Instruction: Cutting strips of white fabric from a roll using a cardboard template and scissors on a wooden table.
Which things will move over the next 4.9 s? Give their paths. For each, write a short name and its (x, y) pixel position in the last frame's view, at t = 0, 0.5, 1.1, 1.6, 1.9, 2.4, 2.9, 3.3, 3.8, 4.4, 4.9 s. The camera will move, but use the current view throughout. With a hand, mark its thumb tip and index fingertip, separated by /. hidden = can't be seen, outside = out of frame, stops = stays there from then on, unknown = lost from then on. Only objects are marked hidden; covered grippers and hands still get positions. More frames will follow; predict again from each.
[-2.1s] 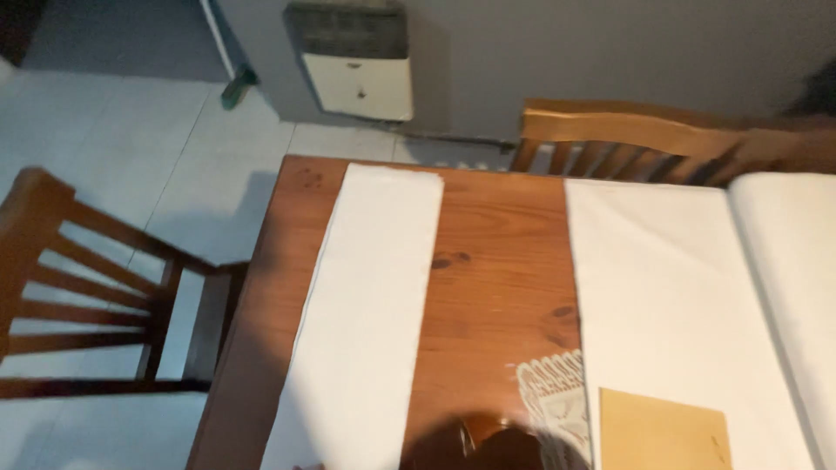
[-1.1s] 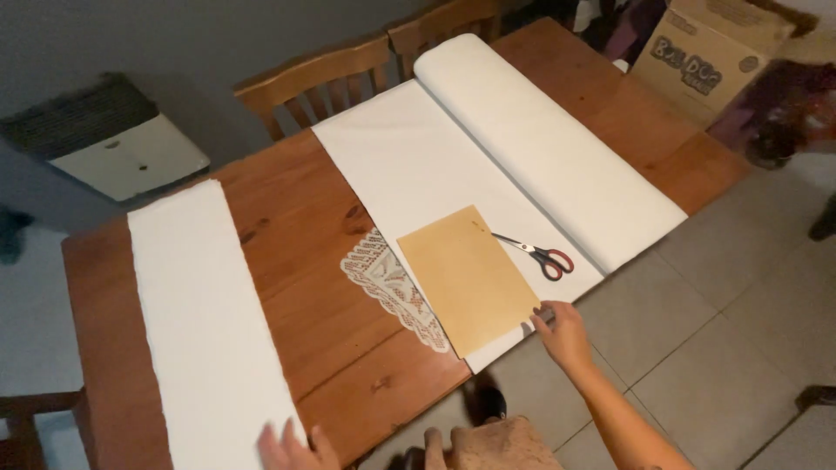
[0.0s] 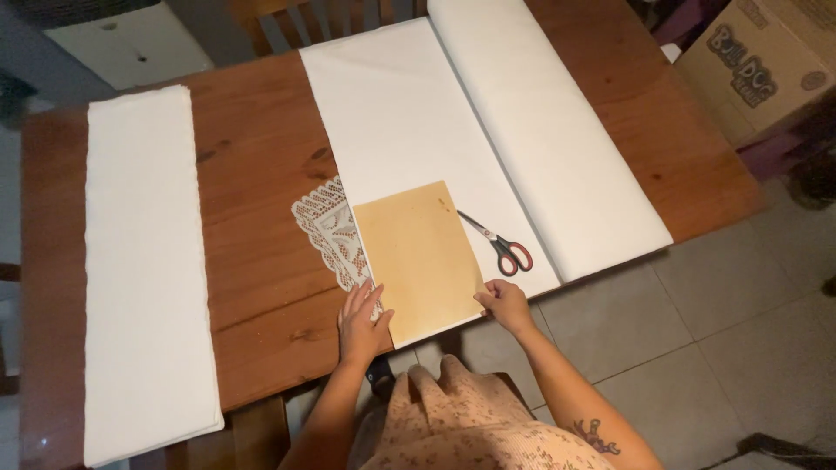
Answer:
black and red scissors: (498, 243) (498, 243) (493, 241) (534, 327) (531, 356) (531, 358) (512, 340) (511, 338) (511, 340) (508, 332) (505, 323)
left hand: (391, 311)/(382, 285) (407, 320)/(394, 286) (452, 300)/(443, 269) (467, 289)/(460, 258) (468, 292)/(463, 258) stops
right hand: (479, 296)/(481, 293) (488, 278)/(500, 275) (509, 257)/(514, 257) (525, 346)/(539, 355) (520, 374)/(542, 387) (520, 377)/(544, 392) (502, 358)/(517, 370) (501, 356)/(516, 368) (499, 357)/(516, 370) (495, 350)/(512, 361) (491, 341)/(508, 353)

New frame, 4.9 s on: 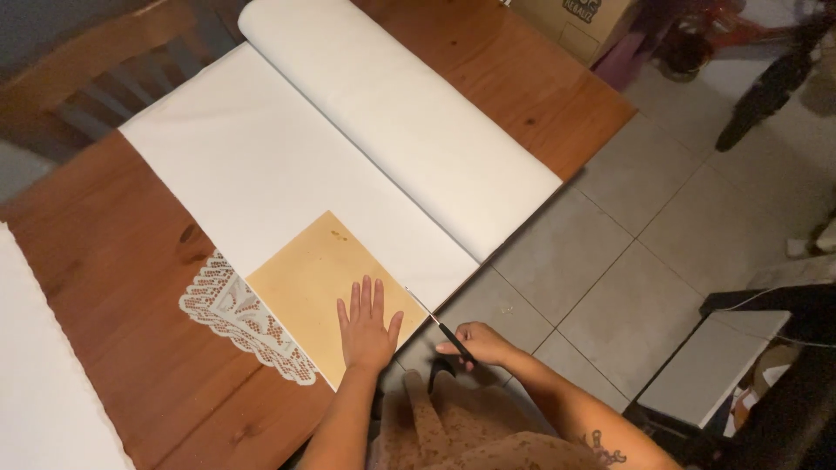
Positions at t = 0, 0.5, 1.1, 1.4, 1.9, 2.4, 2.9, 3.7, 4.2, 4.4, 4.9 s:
black and red scissors: (443, 329) (436, 323) (433, 319) (428, 318) (422, 312) (416, 305) (411, 299) (404, 295) (400, 286) (398, 286) (391, 275)
right hand: (437, 351)/(458, 353) (429, 349)/(454, 349) (435, 343)/(450, 345) (423, 339)/(447, 348) (411, 331)/(440, 344) (405, 326)/(434, 341) (396, 320)/(427, 334) (392, 316)/(420, 329) (388, 310)/(416, 322) (384, 305)/(416, 312) (378, 297)/(411, 311)

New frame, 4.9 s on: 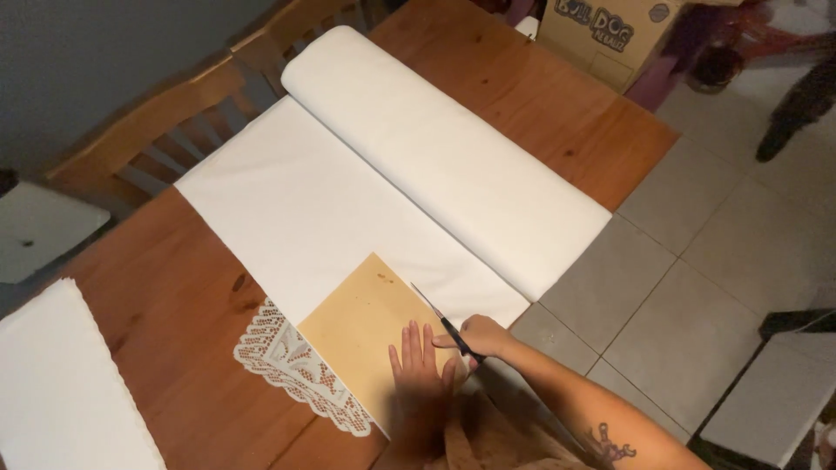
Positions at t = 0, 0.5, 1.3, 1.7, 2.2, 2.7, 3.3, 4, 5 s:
black and red scissors: (444, 321) (441, 318) (441, 314) (437, 312) (430, 303) (423, 299) (414, 294) (408, 285) (395, 273)
left hand: (453, 358)/(427, 327) (454, 357)/(425, 329) (458, 350)/(450, 342) (482, 384)/(472, 360) (482, 386)/(488, 341) (469, 377)/(489, 340) (468, 365)/(485, 336) (464, 375)/(484, 340) (461, 381)/(475, 333)
right hand: (433, 345)/(467, 358) (431, 341)/(467, 345) (426, 335)/(457, 345) (426, 334)/(453, 342) (419, 325)/(457, 327) (409, 319)/(446, 324) (404, 313)/(443, 307) (396, 305)/(431, 309) (382, 290)/(417, 307)

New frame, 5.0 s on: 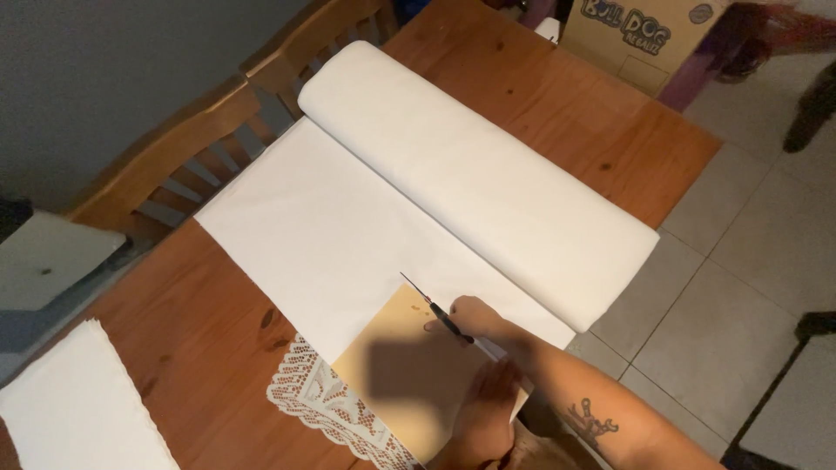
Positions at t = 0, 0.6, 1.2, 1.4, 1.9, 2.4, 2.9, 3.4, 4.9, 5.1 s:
tan cardboard template: (426, 376) (426, 376) (431, 379) (396, 345) (342, 283) (336, 278) (326, 280) stops
black and red scissors: (435, 308) (428, 302) (430, 300) (432, 299) (427, 298) (428, 299) (425, 300) (427, 298) (404, 281) (404, 280)
left hand: (508, 417)/(519, 366) (521, 429)/(520, 370) (387, 325)/(379, 328) (351, 301)/(348, 293) (298, 242)/(291, 232) (297, 237)/(290, 225) (418, 344)/(415, 334) (489, 365)/(475, 316) stops
right hand: (422, 327)/(461, 345) (415, 322)/(451, 336) (426, 319)/(448, 330) (439, 317)/(446, 329) (418, 319)/(450, 318) (418, 319)/(444, 319) (416, 320)/(438, 329) (417, 318)/(450, 327) (393, 301)/(417, 309) (393, 300)/(415, 307)

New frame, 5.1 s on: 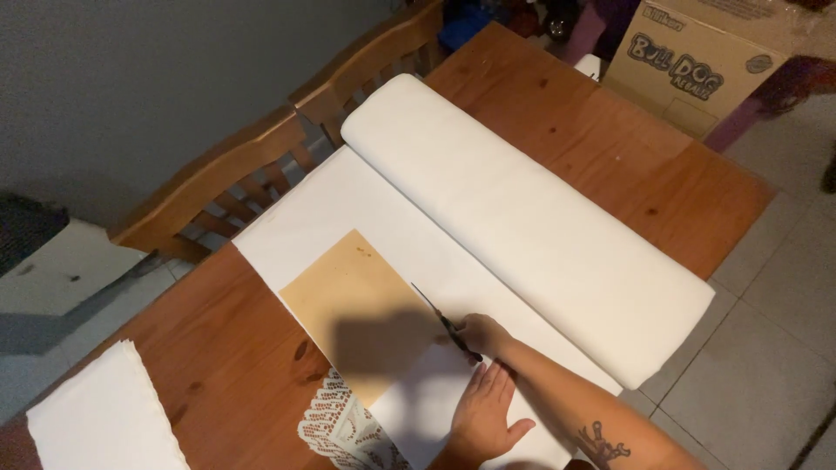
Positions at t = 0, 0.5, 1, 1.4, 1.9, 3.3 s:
black and red scissors: (444, 321) (438, 316) (431, 308) (431, 307) (426, 303) (408, 284)
right hand: (433, 341)/(455, 350) (425, 332)/(451, 349) (420, 325)/(445, 341) (420, 322)/(446, 339) (419, 320)/(440, 331) (396, 299)/(422, 312)

